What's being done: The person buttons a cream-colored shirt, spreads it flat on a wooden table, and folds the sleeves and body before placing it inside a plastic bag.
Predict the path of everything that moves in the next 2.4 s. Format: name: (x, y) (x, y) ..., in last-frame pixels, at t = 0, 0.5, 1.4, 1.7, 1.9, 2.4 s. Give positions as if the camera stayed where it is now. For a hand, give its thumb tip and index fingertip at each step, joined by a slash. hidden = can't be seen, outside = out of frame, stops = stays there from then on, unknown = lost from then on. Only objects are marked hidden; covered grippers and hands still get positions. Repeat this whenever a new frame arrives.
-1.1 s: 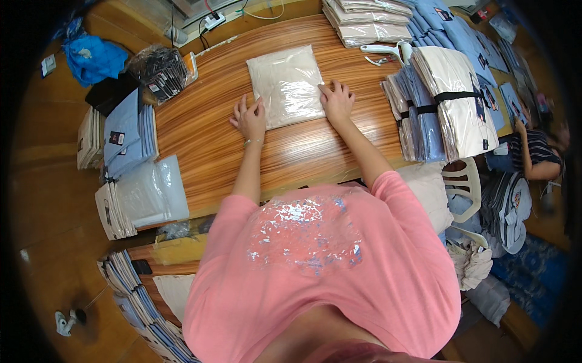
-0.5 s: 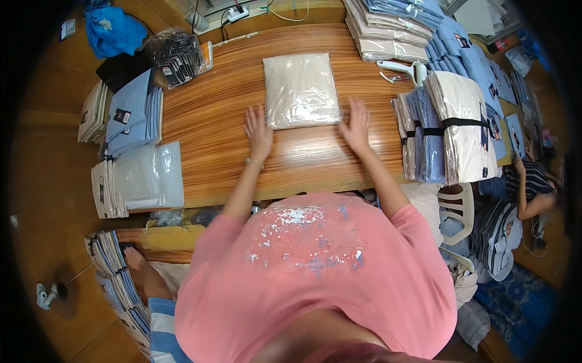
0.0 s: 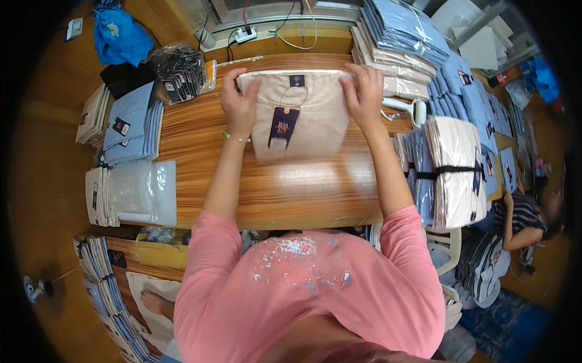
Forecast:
cream shirt in clear plastic bag: (298, 114) (301, 140) (301, 141) (301, 143) (299, 142) (298, 182)
left hand: (259, 77)/(244, 72) (297, 107)/(296, 97) (295, 101)/(293, 93) (286, 107)/(284, 94) (284, 104)/(282, 92) (266, 176)/(274, 171)
right hand: (342, 77)/(346, 70) (301, 105)/(304, 96) (304, 100)/(309, 90) (317, 105)/(327, 91) (315, 103)/(323, 89) (327, 157)/(317, 158)

